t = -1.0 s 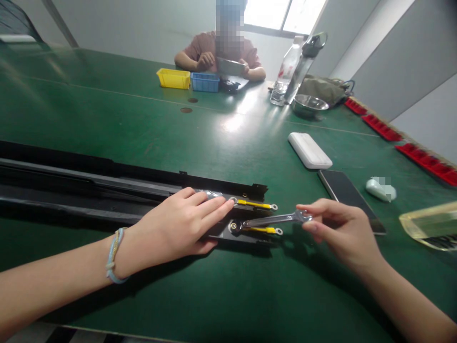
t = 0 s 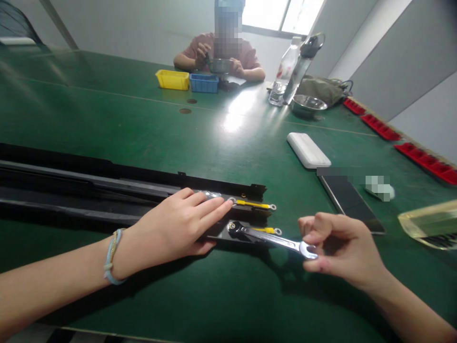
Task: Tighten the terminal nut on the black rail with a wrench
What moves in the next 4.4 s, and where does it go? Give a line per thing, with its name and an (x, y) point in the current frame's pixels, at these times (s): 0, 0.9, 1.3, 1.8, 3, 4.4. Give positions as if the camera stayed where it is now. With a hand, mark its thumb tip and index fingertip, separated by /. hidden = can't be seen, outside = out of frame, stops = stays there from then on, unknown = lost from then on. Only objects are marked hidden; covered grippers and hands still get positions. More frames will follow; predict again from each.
silver combination wrench: (273, 239) (265, 227) (269, 239) (269, 234) (272, 238) (278, 236)
left hand: (211, 233)/(231, 204) (203, 241)/(225, 210) (205, 236)/(226, 205) (205, 238)/(226, 207) (209, 235)/(229, 205) (216, 233)/(236, 206)
right hand: (299, 265)/(310, 250) (292, 228)/(296, 223) (296, 260)/(307, 248) (294, 246)/(302, 236) (299, 262)/(310, 248) (300, 255)/(316, 246)

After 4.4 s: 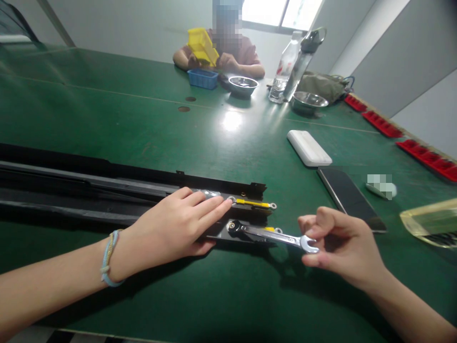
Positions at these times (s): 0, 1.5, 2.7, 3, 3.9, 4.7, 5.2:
silver combination wrench: (273, 235) (273, 232) (271, 237) (272, 239) (267, 229) (272, 237) (267, 224)
right hand: (297, 256)/(314, 246) (297, 247)/(310, 237) (311, 262)/(312, 244) (313, 269)/(311, 250) (305, 235)/(305, 225) (310, 256)/(306, 240) (300, 222)/(296, 215)

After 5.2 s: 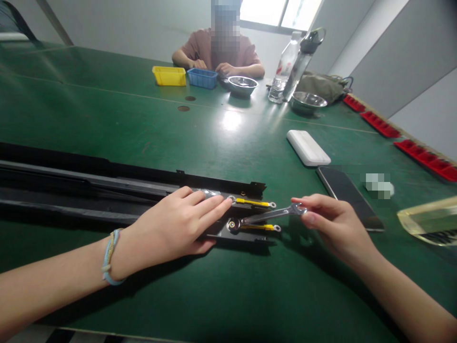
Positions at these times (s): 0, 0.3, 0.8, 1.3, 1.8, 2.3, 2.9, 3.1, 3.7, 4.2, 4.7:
silver combination wrench: (268, 216) (269, 224) (272, 228) (267, 215) (272, 228) (272, 227) (269, 218) (270, 224) (272, 226) (266, 212) (272, 227)
right hand: (297, 214)/(295, 207) (305, 239)/(301, 225) (307, 247)/(302, 231) (295, 211)/(289, 204) (307, 245)/(302, 230) (305, 246)/(301, 229) (299, 218)/(294, 212) (302, 234)/(300, 224) (303, 239)/(300, 227) (293, 206)/(287, 198) (307, 239)/(302, 226)

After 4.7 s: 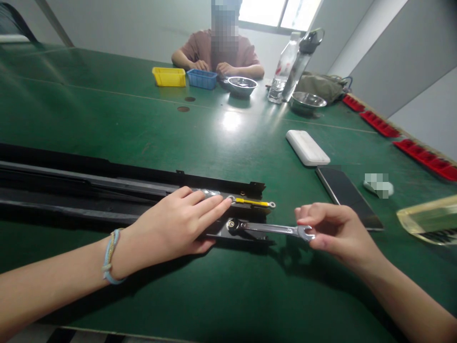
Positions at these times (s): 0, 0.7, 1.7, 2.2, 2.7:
silver combination wrench: (271, 229) (268, 221) (273, 231) (265, 215) (270, 223)
right hand: (308, 242)/(302, 228) (299, 222)/(294, 213) (310, 256)/(305, 240) (296, 212)/(288, 207) (303, 229)/(299, 223)

